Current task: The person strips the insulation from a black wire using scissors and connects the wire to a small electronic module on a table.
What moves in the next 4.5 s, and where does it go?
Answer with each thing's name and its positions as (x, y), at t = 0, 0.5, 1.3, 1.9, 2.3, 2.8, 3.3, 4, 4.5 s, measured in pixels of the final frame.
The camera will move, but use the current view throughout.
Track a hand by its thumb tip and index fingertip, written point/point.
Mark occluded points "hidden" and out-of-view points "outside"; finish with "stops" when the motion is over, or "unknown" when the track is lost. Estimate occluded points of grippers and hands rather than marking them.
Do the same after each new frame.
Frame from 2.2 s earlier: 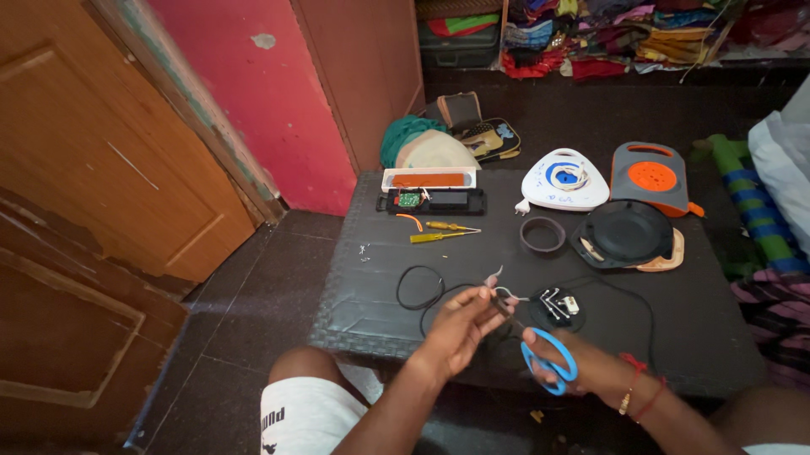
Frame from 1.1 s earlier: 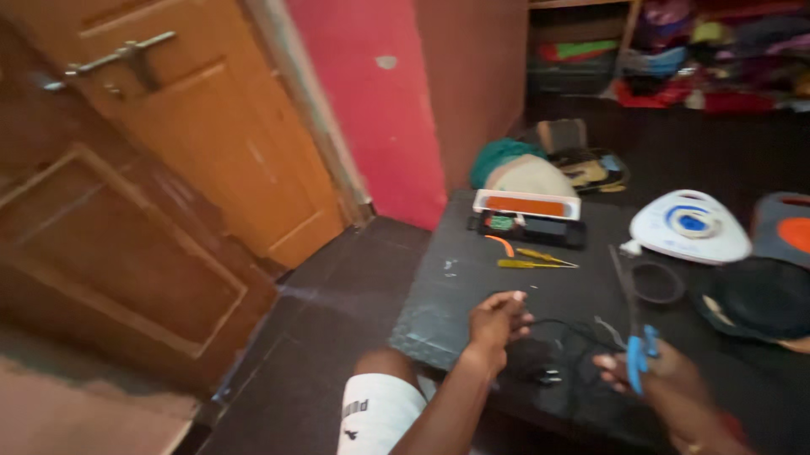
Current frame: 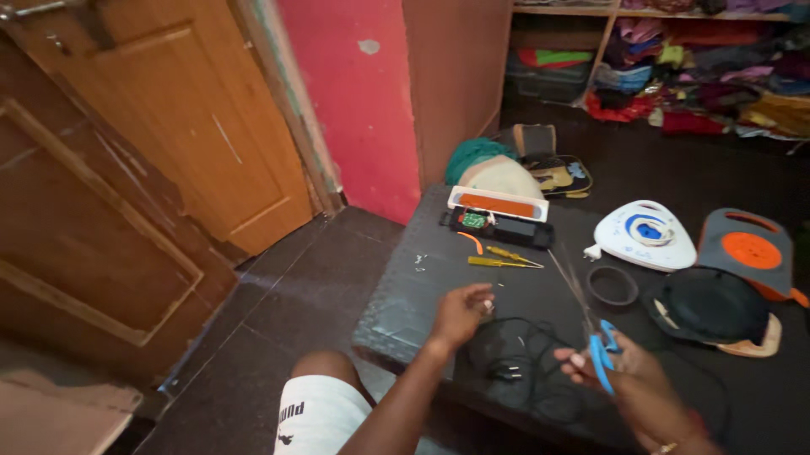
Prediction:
blue-handled scissors: (591, 329) (571, 322) (593, 339) (600, 337) (574, 350) (599, 339) (637, 350) (566, 396) (559, 394)
black wire with plug: (525, 341) (500, 319) (509, 326) (507, 325) (507, 326) (503, 325) stops
left hand: (491, 302)/(495, 289) (553, 350)/(558, 365) (571, 391)/(569, 367) (550, 371)/(558, 355) (539, 371)/(543, 367) (541, 374)/(566, 388) (544, 346)/(551, 349) (531, 353)/(531, 346) (534, 355)/(535, 351)
right hand: (580, 356)/(578, 329) (561, 356)/(574, 343) (580, 377)/(594, 347) (590, 373)/(602, 341) (571, 384)/(579, 357) (580, 369)/(601, 352) (599, 356)/(588, 366) (559, 427)/(616, 452) (546, 417)/(603, 450)

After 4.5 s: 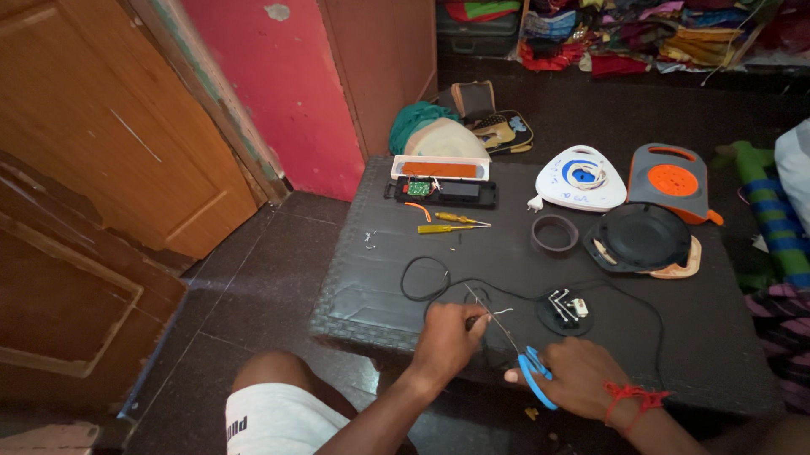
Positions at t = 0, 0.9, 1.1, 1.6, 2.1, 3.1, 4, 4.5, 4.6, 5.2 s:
blue-handled scissors: (516, 350) (515, 349) (515, 349) (516, 347) (520, 346) (535, 323) (513, 315) stops
left hand: (488, 318)/(489, 313) (487, 319)/(487, 310) (488, 318)/(486, 312) (489, 314)/(487, 307) (491, 311)/(493, 304) (476, 301)/(479, 297) (499, 333)/(500, 325) (507, 321)/(507, 316) (507, 318)/(508, 315) (509, 311)/(510, 310)
right hand: (507, 375)/(563, 394) (506, 374)/(556, 390) (504, 375)/(556, 392) (506, 374)/(557, 387) (510, 373)/(564, 390) (523, 348)/(561, 375) (513, 335)/(510, 327) (520, 317)/(523, 311) (522, 314)/(524, 310) (524, 308)/(527, 302)

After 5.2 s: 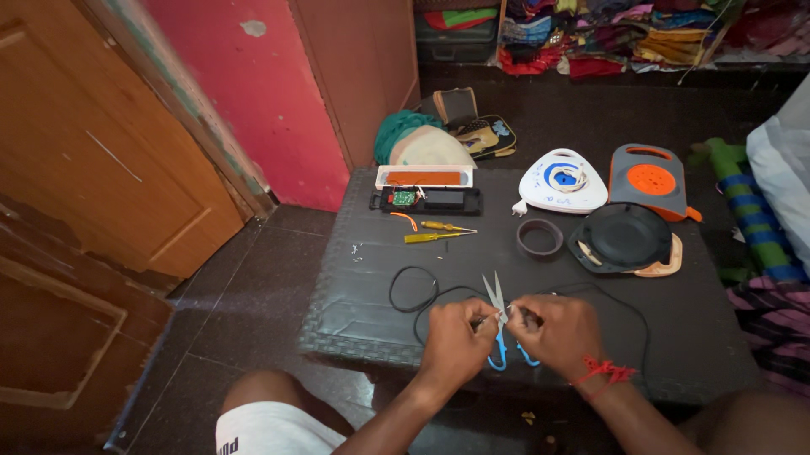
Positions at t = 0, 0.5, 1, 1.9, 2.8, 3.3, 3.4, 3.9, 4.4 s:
blue-handled scissors: (501, 317) (501, 317) (501, 317) (501, 317) (513, 323) (539, 313) (544, 307) (555, 325) (565, 309)
black wire with plug: (440, 297) (438, 296) (429, 303) (410, 319) (442, 324) (447, 315) (448, 313) (447, 314) (442, 308)
left hand: (496, 317)/(497, 316) (485, 316)/(488, 314) (414, 291)/(421, 289) (367, 300)/(372, 296) (449, 314)/(446, 324) (463, 316)/(467, 317) (463, 313)/(468, 313) (465, 304)/(469, 309) (488, 321)/(492, 339)
right hand: (511, 313)/(513, 307) (512, 310)/(514, 306) (524, 294)/(522, 288) (431, 252)/(425, 253) (514, 348)/(549, 333) (540, 318)/(540, 339) (547, 318)/(546, 329) (519, 343)/(523, 336) (517, 337)/(520, 323)

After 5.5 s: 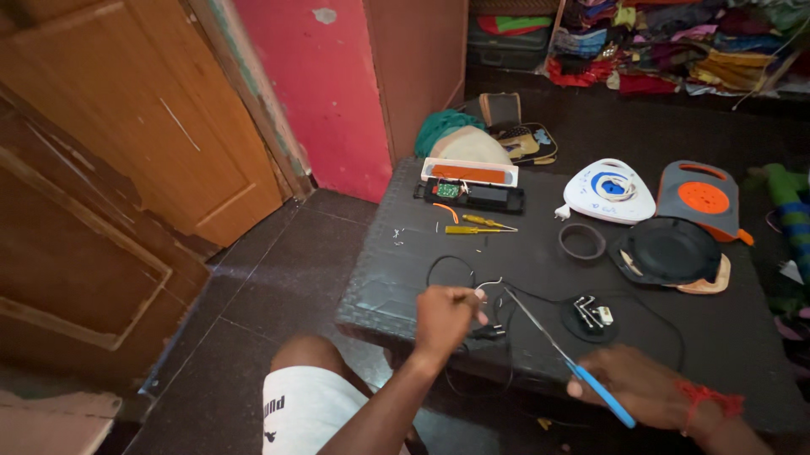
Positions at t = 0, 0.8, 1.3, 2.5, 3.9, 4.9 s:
blue-handled scissors: (568, 360) (543, 349) (540, 348) (539, 350) (536, 299) (536, 299)
left hand: (480, 292)/(484, 296) (509, 315)/(509, 320) (507, 311)/(511, 316) (503, 317)/(505, 312) (520, 315)/(520, 316) (539, 316)/(534, 317)
right hand: (568, 378)/(605, 395) (533, 364)/(575, 398) (529, 369)/(583, 397) (531, 376)/(584, 399) (533, 326)/(531, 315) (548, 307)/(545, 298)

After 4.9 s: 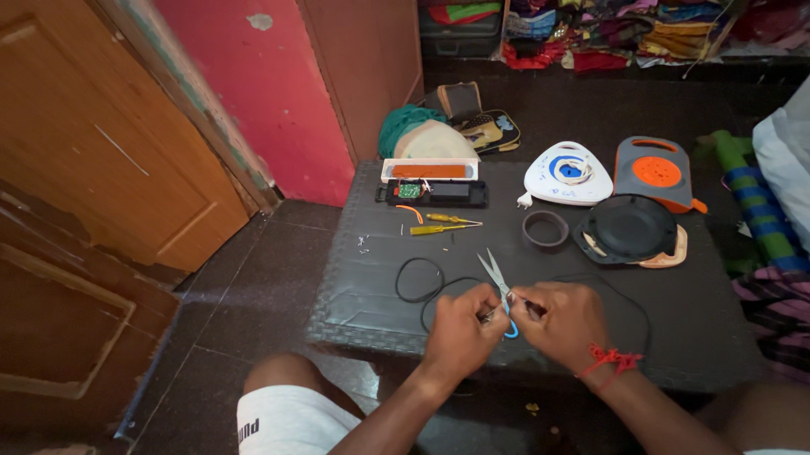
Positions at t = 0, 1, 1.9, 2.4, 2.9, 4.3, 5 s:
black wire with plug: (445, 289) (427, 291) (434, 302) (453, 298) (450, 295) (445, 288) (446, 289)
left hand: (505, 311)/(501, 312) (394, 279)/(396, 286) (439, 309)/(439, 311) (500, 325)/(497, 317) (514, 316)/(517, 317) (498, 304)/(504, 302) (504, 313)/(510, 314)
right hand: (514, 300)/(511, 292) (482, 316)/(481, 318) (469, 325)/(465, 302) (513, 320)/(505, 311) (530, 315)/(521, 303) (521, 311)/(514, 296) (517, 316)/(514, 302)

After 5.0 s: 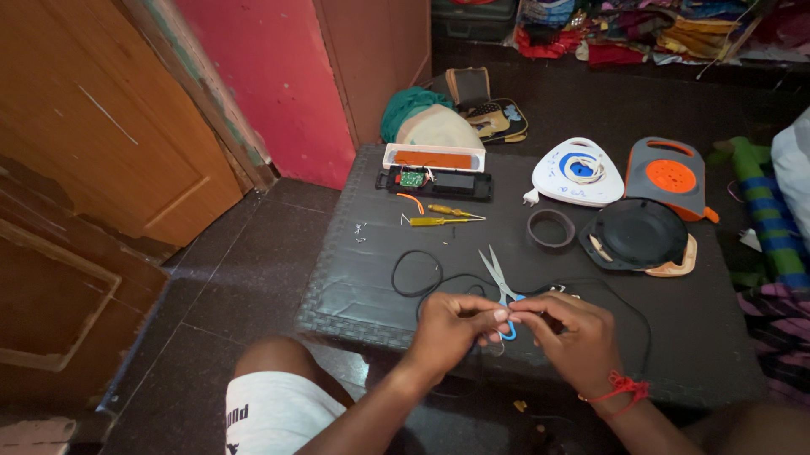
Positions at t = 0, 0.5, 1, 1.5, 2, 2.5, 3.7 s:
right hand: (517, 317)/(514, 302) (522, 318)/(511, 308) (515, 322)/(511, 312) (519, 323)/(507, 310) (517, 324)/(507, 315) (521, 317)/(513, 313) (516, 332)/(514, 322)

